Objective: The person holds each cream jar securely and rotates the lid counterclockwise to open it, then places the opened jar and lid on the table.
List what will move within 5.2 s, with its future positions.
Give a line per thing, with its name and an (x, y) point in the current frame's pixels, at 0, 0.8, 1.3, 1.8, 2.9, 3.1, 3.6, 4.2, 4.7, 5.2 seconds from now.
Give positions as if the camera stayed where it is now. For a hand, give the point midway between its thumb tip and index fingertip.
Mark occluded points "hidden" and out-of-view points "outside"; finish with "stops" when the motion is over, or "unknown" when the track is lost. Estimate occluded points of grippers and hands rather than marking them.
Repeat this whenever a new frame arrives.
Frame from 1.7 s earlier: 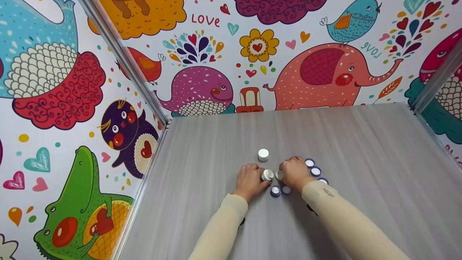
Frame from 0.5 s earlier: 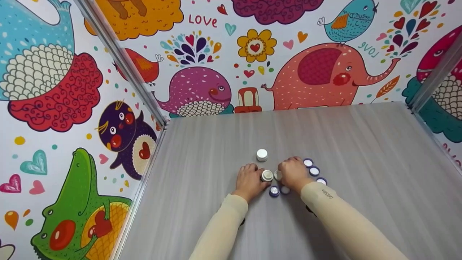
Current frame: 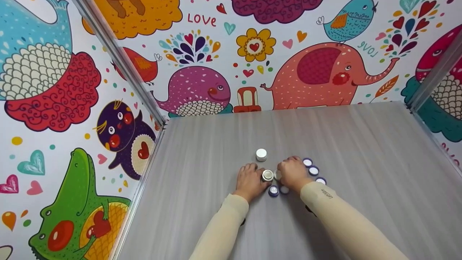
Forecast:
white cream jar: (261, 157) (261, 157) (261, 157) (261, 157) (261, 157) (261, 156) (261, 156) (260, 156) (254, 160) (252, 163)
white jar lid: (261, 153) (261, 153) (261, 153) (261, 153) (261, 153) (261, 153) (261, 153) (260, 152) (255, 157) (254, 159)
left hand: (267, 180) (266, 179) (263, 181) (256, 175) (259, 162) (260, 161) (261, 160) (260, 160) (254, 164) (253, 167)

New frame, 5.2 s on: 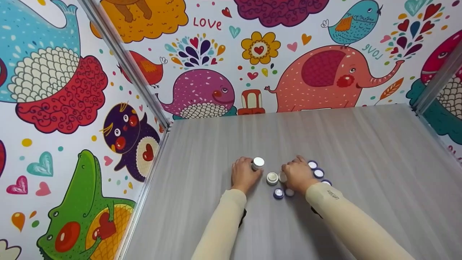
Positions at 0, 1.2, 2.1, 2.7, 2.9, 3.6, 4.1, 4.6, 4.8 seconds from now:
white cream jar: (257, 165) (261, 165) (267, 167) stops
white jar lid: (258, 162) (264, 162) (272, 164) stops
left hand: (258, 169) (262, 168) (269, 170) stops
right hand: (287, 180) (275, 168) (272, 168) stops

